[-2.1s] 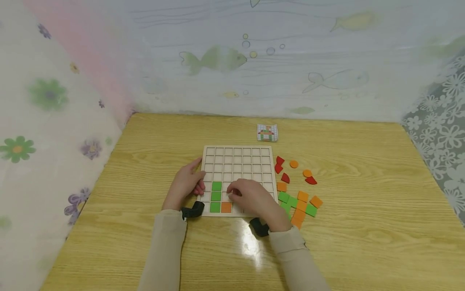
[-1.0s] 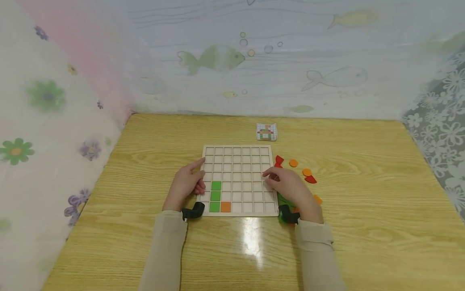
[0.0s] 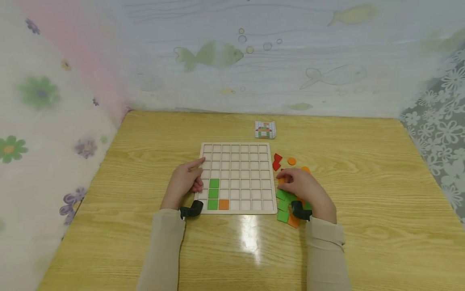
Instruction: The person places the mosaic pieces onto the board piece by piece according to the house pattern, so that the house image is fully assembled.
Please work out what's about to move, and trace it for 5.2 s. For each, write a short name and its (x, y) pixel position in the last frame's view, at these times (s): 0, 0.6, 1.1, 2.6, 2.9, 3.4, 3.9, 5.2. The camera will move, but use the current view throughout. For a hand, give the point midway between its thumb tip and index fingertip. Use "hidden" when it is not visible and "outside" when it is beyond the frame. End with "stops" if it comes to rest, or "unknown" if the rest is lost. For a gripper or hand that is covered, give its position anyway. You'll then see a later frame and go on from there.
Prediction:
orange square tile: (281, 182) (283, 183) (282, 183) (252, 186) (247, 189) (241, 197) (234, 200) (235, 205)
right hand: (276, 182) (280, 184) (279, 181) (247, 184) (243, 187) (237, 194) (231, 197) (234, 200)

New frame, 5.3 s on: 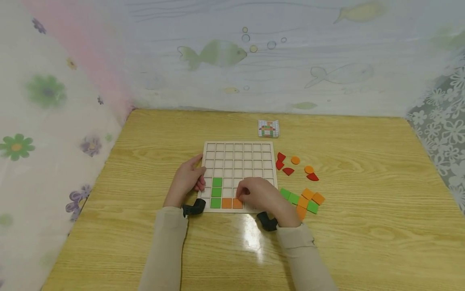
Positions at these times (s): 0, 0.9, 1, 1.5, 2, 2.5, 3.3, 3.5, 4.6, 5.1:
green square tile: (285, 194) hidden hidden hidden (283, 193) (283, 192) (284, 188) (283, 186) (258, 195) (251, 198)
right hand: (238, 197) (259, 185) (261, 184) (275, 187) (280, 192) (281, 193) (280, 186) (280, 185) (256, 194) (248, 198)

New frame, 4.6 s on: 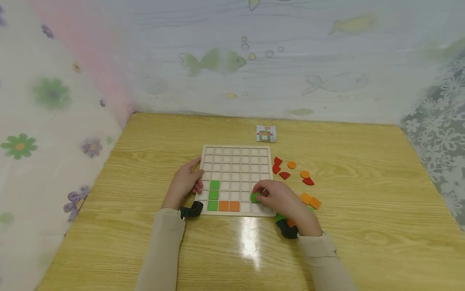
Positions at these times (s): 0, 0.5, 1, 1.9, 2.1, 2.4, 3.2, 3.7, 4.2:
green square tile: (255, 198) (248, 201) (245, 203) stops
right hand: (253, 197) (245, 200) (243, 202) (243, 206) (243, 205) (242, 205) (260, 194) (273, 196) (281, 198)

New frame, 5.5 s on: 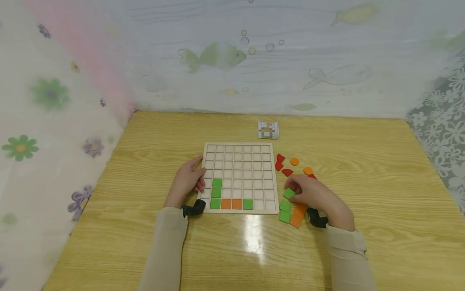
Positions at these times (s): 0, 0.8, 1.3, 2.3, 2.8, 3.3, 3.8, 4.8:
green square tile: (289, 193) (284, 184) (277, 183) (258, 184) (251, 186) (247, 193) stops
right hand: (285, 195) (280, 183) (272, 183) (255, 183) (249, 183) (246, 189) (246, 191) (254, 184)

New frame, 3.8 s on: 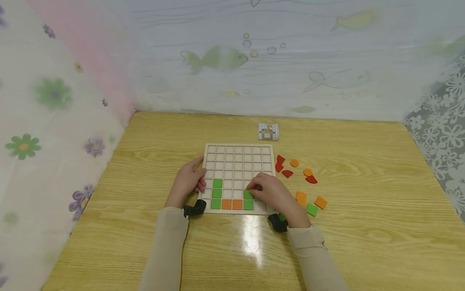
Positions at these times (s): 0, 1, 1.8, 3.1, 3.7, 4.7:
green square tile: hidden hidden hidden (285, 207) (286, 200) (286, 193)
right hand: (247, 192) (254, 185) (266, 196) (278, 212) (279, 204) (280, 194)

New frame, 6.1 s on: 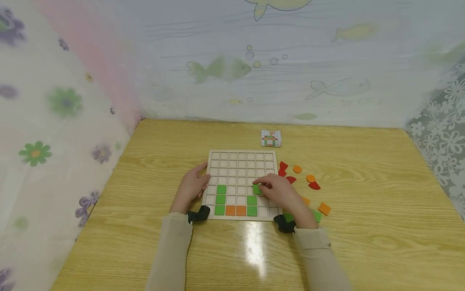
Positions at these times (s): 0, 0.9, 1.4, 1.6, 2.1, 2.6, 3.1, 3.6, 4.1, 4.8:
right hand: (254, 186) (251, 187) (250, 187) (249, 187) (256, 186) (262, 191) (277, 195) (289, 192) (301, 197) (302, 202)

